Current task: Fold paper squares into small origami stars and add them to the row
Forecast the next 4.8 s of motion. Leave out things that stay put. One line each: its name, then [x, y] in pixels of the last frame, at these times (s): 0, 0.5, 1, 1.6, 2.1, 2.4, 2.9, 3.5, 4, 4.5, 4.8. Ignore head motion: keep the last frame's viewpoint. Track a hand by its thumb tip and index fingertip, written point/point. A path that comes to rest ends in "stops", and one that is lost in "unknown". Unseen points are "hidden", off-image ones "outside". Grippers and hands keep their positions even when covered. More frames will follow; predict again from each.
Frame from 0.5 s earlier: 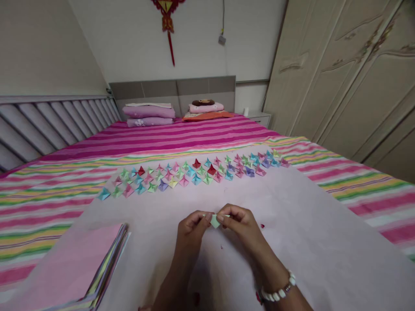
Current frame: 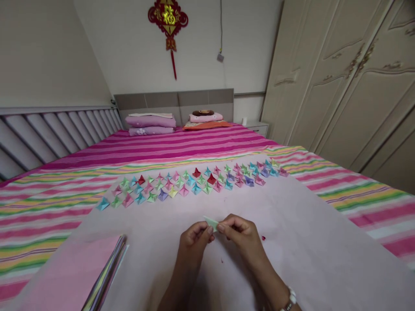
light green folded paper: [212, 224] [216, 228] [219, 230] [219, 225] [213, 226] [214, 232] [213, 228] [212, 234] [214, 230] [217, 227] [217, 229]
left hand: [214, 227]/[215, 230] [213, 227]/[215, 221] [214, 228]/[215, 219] [216, 229]/[216, 223] [218, 230]/[214, 220] [215, 232]/[213, 220] [215, 232]/[210, 217] [211, 225]/[204, 219] [211, 225]/[203, 220] [212, 226]/[206, 222] [215, 226]/[213, 227]
right hand: [218, 225]/[221, 230] [220, 221]/[219, 232] [221, 222]/[216, 227] [219, 224]/[219, 227] [219, 227]/[213, 228] [218, 229]/[211, 227] [221, 229]/[214, 228] [217, 229]/[213, 220] [211, 233]/[214, 231] [215, 228]/[218, 230] [213, 234]/[218, 234]

